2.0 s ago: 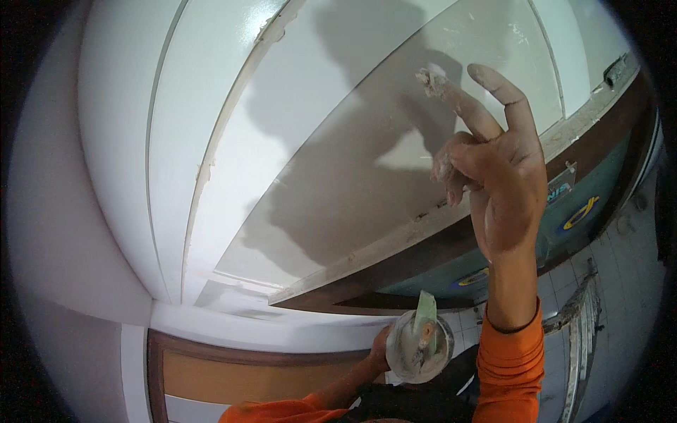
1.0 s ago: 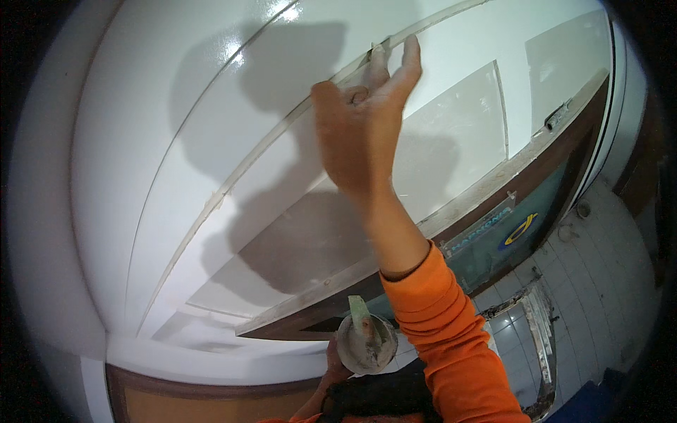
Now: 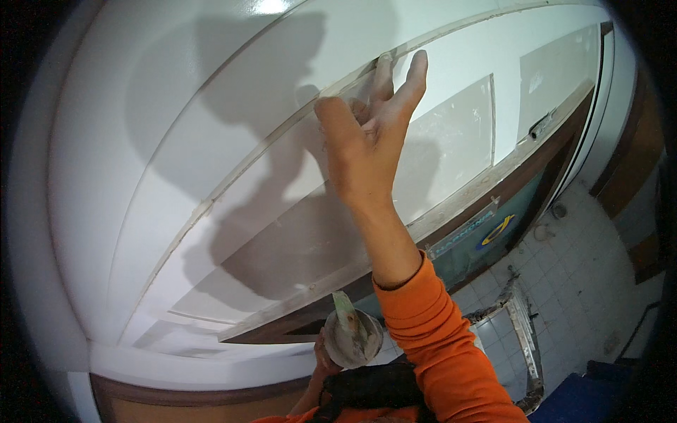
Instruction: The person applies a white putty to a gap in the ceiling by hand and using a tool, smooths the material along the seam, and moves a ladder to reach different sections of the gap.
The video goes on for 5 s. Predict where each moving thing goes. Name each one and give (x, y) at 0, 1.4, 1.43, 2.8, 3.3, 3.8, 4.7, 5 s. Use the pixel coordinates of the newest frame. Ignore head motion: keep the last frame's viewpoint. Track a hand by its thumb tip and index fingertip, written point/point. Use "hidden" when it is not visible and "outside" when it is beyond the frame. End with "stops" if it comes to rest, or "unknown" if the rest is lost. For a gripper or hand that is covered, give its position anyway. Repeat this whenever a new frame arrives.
white putty tub with scrapers: (352, 337) (361, 341) (361, 341) (361, 338) (358, 339) (356, 337) (363, 359) (366, 352)
left hand: (328, 328)/(352, 319) (335, 329)/(355, 318) (334, 329)/(354, 318) (332, 329)/(353, 315) (332, 328)/(353, 316) (333, 326)/(353, 317) (359, 341)/(365, 335) (366, 341)/(367, 334)
right hand: (328, 101)/(419, 59) (337, 160)/(353, 101) (341, 156)/(362, 95) (357, 135)/(391, 78) (349, 135)/(393, 80) (302, 112)/(384, 56) (336, 257)/(346, 215) (388, 226)/(406, 185)

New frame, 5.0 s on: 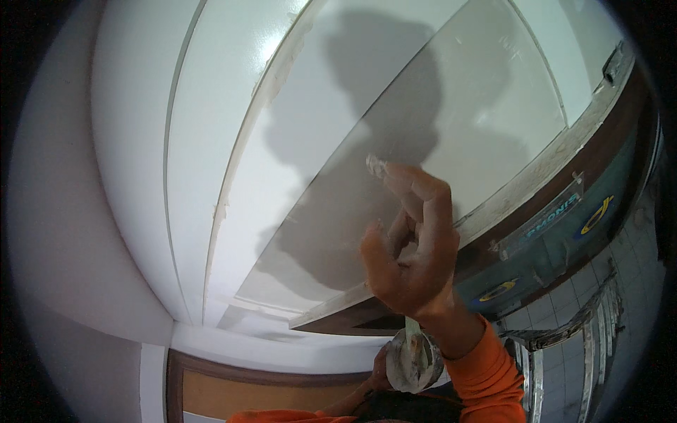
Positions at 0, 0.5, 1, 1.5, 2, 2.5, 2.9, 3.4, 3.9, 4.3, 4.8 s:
white putty tub with scrapers: (414, 362) (410, 354) (391, 367) (406, 374) (434, 368) (441, 360) (444, 327) (477, 321) (477, 315) stops
left hand: (414, 350)/(423, 340) (397, 341)/(416, 330) (395, 338)/(414, 329) (399, 343)/(419, 339) (418, 350)/(434, 346) (424, 342)/(440, 339) (410, 310)/(443, 297) (431, 284)/(469, 281) (437, 281)/(468, 281) (442, 280)/(471, 282) (442, 278)/(471, 281)
right hand: (381, 226)/(395, 169) (278, 70)/outside (226, 109)/(304, 33) (271, 283)/(266, 235) (399, 320)/(391, 294) (419, 307)/(413, 280) (478, 295)/(475, 262) (506, 380)/(498, 342) (510, 366)/(510, 317) (517, 363)/(521, 322) (516, 364)/(521, 326)

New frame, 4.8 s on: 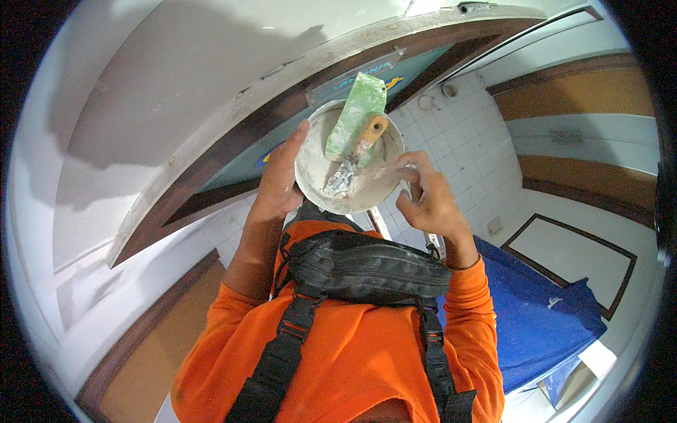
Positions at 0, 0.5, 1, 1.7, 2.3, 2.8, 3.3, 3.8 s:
left hand: (302, 126)/(327, 128) (312, 124)/(330, 128) (308, 131)/(322, 128) (302, 128)/(322, 129) (309, 163)/(329, 139) (314, 150)/(336, 138) (317, 152)/(334, 139) (322, 151)/(335, 134)
right hand: (402, 195)/(400, 162) (399, 190)/(392, 169) (404, 201)/(401, 170) (407, 199)/(402, 169) (403, 203)/(393, 186) (410, 203)/(408, 186) (411, 196)/(404, 167) (392, 209)/(398, 177)

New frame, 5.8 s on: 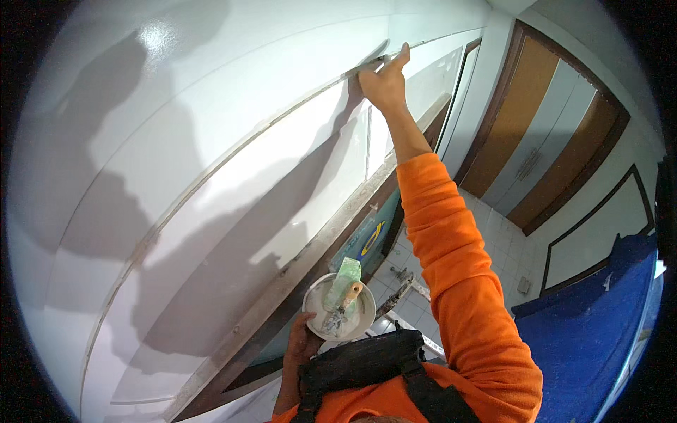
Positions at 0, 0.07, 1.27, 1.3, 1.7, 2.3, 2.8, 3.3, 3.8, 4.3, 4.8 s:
white putty tub with scrapers: (338, 308) (340, 308) (338, 308) (340, 308) (339, 313) (344, 321) (353, 327) (357, 338) (351, 344) (344, 347) (343, 338)
left hand: (312, 314)/(324, 304) (313, 313)/(326, 303) (320, 318)/(321, 308) (320, 313)/(325, 308) (328, 316)/(334, 312) (337, 316)/(344, 310) (343, 313)/(348, 308) (336, 323)/(342, 317) (326, 340)/(331, 330) (318, 337)/(329, 333) (320, 328)/(329, 323)
right hand: (369, 74)/(411, 48) (369, 70)/(412, 50) (364, 58)/(392, 66) (367, 59)/(394, 67) (361, 61)/(384, 65) (348, 62)/(370, 69) (337, 65)/(351, 69) (307, 111)/(316, 89) (467, 235)/(467, 227) (452, 271)/(461, 268) (451, 267)/(453, 265)

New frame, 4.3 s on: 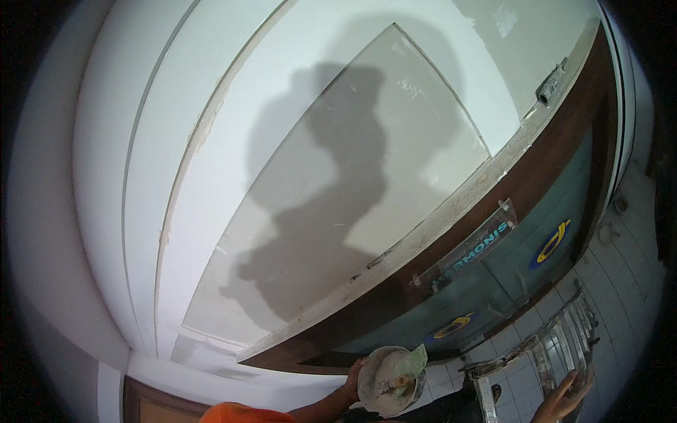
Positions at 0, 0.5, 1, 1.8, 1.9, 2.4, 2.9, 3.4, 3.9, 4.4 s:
white putty tub with scrapers: (390, 381) (395, 372) (404, 360) (373, 355) (371, 353) (357, 347) stops
left hand: (368, 357)/(394, 358) (374, 350)/(400, 349) (377, 341)/(406, 334) (330, 340)/(373, 328) (330, 339)/(366, 326) (343, 350)/(348, 327) (340, 340)/(358, 319) (330, 329)/(359, 319) (324, 332)/(355, 322) (323, 332)/(358, 317)
right hand: (574, 369)/(591, 368) (570, 368)/(579, 364) (567, 368)/(576, 363) (450, 34)/outside outside outside outside outside outside outside

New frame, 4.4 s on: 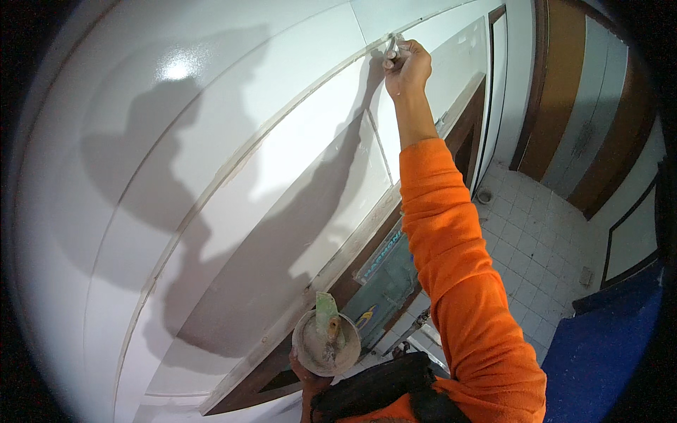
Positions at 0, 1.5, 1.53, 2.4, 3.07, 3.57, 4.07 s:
white putty tub with scrapers: (326, 343) (326, 350) (326, 350) (319, 394) (344, 384) (349, 371) (354, 354)
left hand: (292, 345)/(312, 323) (319, 356)/(312, 335) (323, 357)/(313, 337) (298, 385)/(306, 366) (318, 379)/(332, 366) (318, 365)/(332, 359) (323, 345)/(341, 338)
right hand: (403, 44)/(403, 42) (339, 97)/(352, 82) (334, 100)/(351, 84) (181, 227)/(223, 179) (438, 291)/(428, 283) (479, 310)/(489, 311) (480, 307)/(486, 307)

